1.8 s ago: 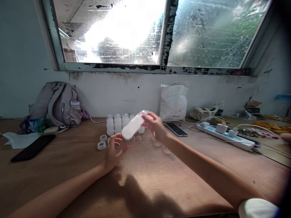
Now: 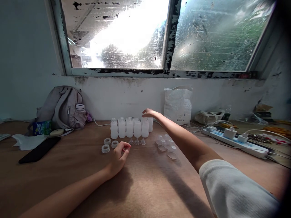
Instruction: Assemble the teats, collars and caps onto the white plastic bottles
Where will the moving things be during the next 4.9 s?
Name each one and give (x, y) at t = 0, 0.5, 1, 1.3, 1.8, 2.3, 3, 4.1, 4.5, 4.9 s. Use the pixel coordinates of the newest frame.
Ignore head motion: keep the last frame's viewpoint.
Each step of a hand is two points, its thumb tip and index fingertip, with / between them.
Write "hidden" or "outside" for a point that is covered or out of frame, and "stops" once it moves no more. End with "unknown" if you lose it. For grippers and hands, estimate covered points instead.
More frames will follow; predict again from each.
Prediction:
white plastic baby bottle: (137, 129) (137, 129) (138, 129) (138, 128) (133, 145) (132, 146) (133, 149) (134, 153) (133, 156) (134, 159)
clear plastic bottle cap: (159, 142) (159, 142) (159, 142) (159, 142) (159, 142) (160, 142) (155, 134) (146, 142) (146, 145) (147, 150)
left hand: (128, 148)/(131, 147) (129, 148)/(131, 148) (129, 149)/(132, 148) (128, 147)/(131, 147) (136, 153)/(135, 147) (134, 150)/(134, 151) (136, 153)/(136, 153) (136, 157)/(138, 156) (135, 159)/(138, 159) (133, 161)/(137, 163)
right hand: (142, 117)/(143, 114) (155, 136)/(157, 134) (138, 119)/(140, 118) (138, 117)/(140, 118) (139, 131)/(139, 132) (163, 145)/(160, 141) (156, 129)/(159, 135) (150, 138)/(148, 139) (149, 141)/(149, 143) (148, 145)/(152, 148)

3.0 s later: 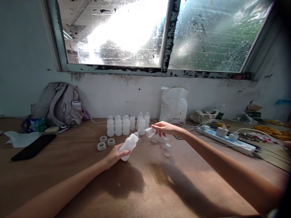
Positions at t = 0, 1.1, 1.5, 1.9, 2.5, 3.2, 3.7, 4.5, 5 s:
white plastic baby bottle: (129, 147) (129, 151) (128, 153) (129, 156) (129, 153) (127, 142) (133, 122) (134, 126) (135, 125)
clear plastic bottle cap: (150, 132) (140, 140) (140, 142) (141, 148) (139, 143) (133, 132) (135, 113) (135, 117) (135, 117)
left hand: (130, 150)/(131, 150) (130, 154)/(133, 153) (129, 155)/(132, 156) (128, 158)/(131, 160) (128, 153)/(131, 157) (130, 149)/(129, 145) (126, 146)/(125, 141) (128, 148)/(128, 145) (127, 148)/(127, 144)
right hand: (151, 126)/(155, 133) (145, 135)/(143, 136) (143, 138)/(144, 141) (143, 143)/(147, 145) (136, 136)/(141, 141) (132, 130)/(133, 131) (134, 114)/(135, 110) (133, 119)/(134, 115) (143, 118)/(144, 118)

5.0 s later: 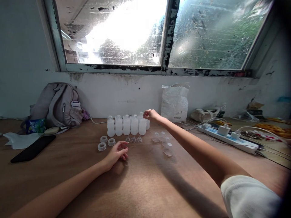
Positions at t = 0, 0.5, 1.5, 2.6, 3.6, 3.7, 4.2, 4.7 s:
white plastic baby bottle: (142, 126) (142, 126) (138, 145) (136, 145) (134, 144) (132, 144) (117, 144) (118, 147)
clear plastic bottle cap: (156, 135) (156, 135) (157, 128) (145, 132) (142, 135) (141, 137) (130, 142) (131, 143)
left hand: (128, 149)/(128, 144) (129, 149)/(127, 141) (128, 146)/(132, 145) (128, 145)/(132, 143) (125, 143)/(130, 141) (124, 142)/(127, 140) (109, 139)/(110, 140) (111, 143)/(111, 143)
right hand: (144, 117)/(144, 117) (141, 112)/(143, 113) (154, 130)/(154, 129) (147, 126)/(148, 131) (143, 131)/(142, 133) (142, 132)/(142, 135) (130, 139)/(131, 140) (131, 142)/(131, 141)

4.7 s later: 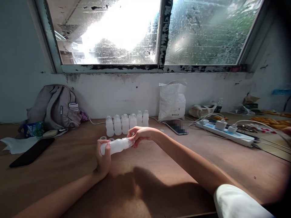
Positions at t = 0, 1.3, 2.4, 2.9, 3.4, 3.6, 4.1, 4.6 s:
white plastic baby bottle: (115, 147) (142, 125) stops
clear plastic bottle cap: (129, 142) (143, 116) stops
white screw collar ring: (102, 147) (102, 147) (102, 146) (103, 146) (129, 144) (132, 145) (134, 147) (133, 147)
clear silicone teat: hidden (140, 138) (139, 138) (134, 143) (134, 149) stops
left hand: (110, 143)/(109, 144) (123, 148)/(124, 144) (105, 145)/(106, 143) (105, 148)/(103, 143) (127, 139)/(132, 142) (129, 142)/(134, 143) (132, 145)/(130, 141) (134, 150)/(133, 146)
right hand: (129, 142)/(130, 140) (140, 118)/(143, 114) (138, 141)/(136, 135) (136, 147)/(131, 144) (135, 151)/(132, 146) (135, 149)/(135, 144) (136, 149)/(136, 145) (134, 148)/(133, 144)

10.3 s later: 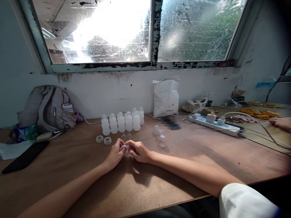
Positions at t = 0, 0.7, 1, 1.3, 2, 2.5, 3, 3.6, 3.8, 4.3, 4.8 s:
white plastic baby bottle: hidden hidden hidden hidden (126, 115) (123, 100) (125, 144) (124, 145) (124, 146) stops
white screw collar ring: (125, 148) (123, 144) (123, 145) (123, 144) (120, 144) (119, 141) (117, 136) (123, 135) (123, 135) (123, 135) (125, 137)
clear silicone teat: (126, 150) (123, 141) (123, 142) (123, 142) (121, 141) (119, 139) (117, 133) (124, 130) (125, 130) (124, 132) (125, 133)
left hand: (125, 147)/(124, 146) (126, 147)/(126, 136) (123, 139)/(125, 138) (122, 138)/(124, 139) (119, 138)/(122, 139) (117, 137)/(119, 138) (114, 132)/(116, 130) (124, 135)/(125, 130) (123, 134)/(125, 130) (121, 134)/(124, 132) (126, 144)/(124, 130)
right hand: (130, 151)/(124, 146) (128, 145)/(122, 142) (130, 142)/(123, 141) (123, 106)/(122, 106) (124, 114)/(125, 111) (120, 92)/(123, 91) (125, 140)/(127, 130) (124, 152)/(124, 145) (125, 151)/(124, 145) (125, 151)/(123, 145) (128, 146)/(125, 129)

